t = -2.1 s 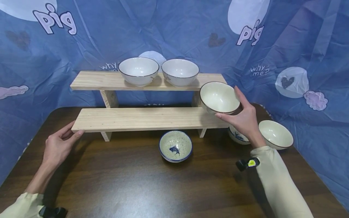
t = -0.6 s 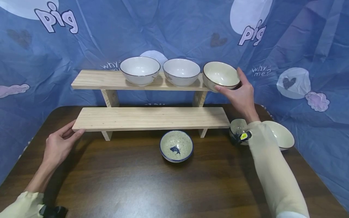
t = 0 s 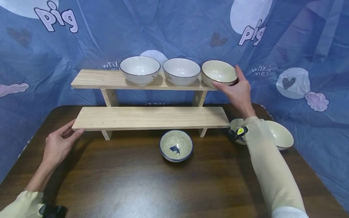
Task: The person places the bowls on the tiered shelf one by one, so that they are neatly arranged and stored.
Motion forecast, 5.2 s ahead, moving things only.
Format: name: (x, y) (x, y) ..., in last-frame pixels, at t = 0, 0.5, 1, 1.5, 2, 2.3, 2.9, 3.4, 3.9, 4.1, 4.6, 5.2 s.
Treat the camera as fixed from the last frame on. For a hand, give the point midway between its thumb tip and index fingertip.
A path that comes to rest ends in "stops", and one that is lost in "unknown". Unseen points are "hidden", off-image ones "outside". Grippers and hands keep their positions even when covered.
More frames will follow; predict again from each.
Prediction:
right hand: (222, 75) (222, 74) (225, 83) (220, 102) (212, 120) (203, 130) (192, 139) (184, 145) (181, 145) (181, 144) (181, 145) (180, 148)

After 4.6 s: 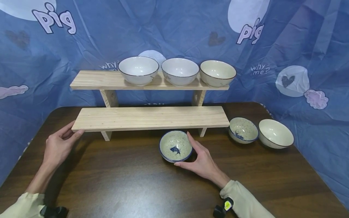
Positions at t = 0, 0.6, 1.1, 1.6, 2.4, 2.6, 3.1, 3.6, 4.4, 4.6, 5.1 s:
blue-rimmed bowl with fish design: (176, 147) (174, 148) (171, 146) (164, 137) (149, 122) (148, 120) (144, 115) (141, 113) stops
right hand: (180, 145) (179, 148) (177, 146) (171, 138) (157, 122) (155, 120) (151, 115) (148, 113) (157, 113) (162, 116) (179, 124)

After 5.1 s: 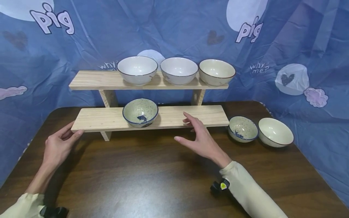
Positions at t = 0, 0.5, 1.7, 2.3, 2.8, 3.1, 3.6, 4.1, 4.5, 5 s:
right hand: (178, 124) (205, 130) (242, 137) (245, 134) (243, 130) (243, 129) (242, 129) (242, 129) (243, 131) (244, 135)

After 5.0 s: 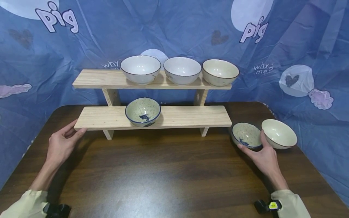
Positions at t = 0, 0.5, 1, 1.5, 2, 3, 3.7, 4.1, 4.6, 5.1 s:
blue-rimmed bowl with fish design: (246, 136) (246, 138) (242, 137) (233, 134) (218, 130) (197, 119) (187, 114) (185, 112) (182, 110) (183, 111)
right hand: (247, 136) (246, 138) (242, 138) (232, 136) (219, 132) (198, 120) (189, 115) unknown

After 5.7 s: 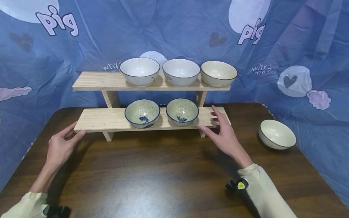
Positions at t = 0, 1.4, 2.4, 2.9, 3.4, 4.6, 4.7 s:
right hand: (204, 115) (252, 136) (276, 140) (278, 138) (276, 136) stops

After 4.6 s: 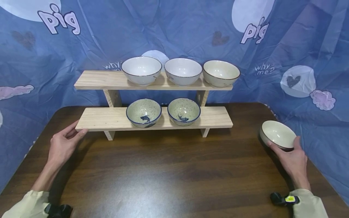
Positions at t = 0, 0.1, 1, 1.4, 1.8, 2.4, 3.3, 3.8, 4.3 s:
cream bowl with brown rim: (278, 136) (278, 136) (265, 132) (258, 130) (250, 127) (236, 120) (225, 115) (222, 113) (221, 112)
right hand: (278, 138) (277, 138) (265, 135) (259, 134) (252, 131) (238, 124) (227, 117) (225, 115) (223, 114)

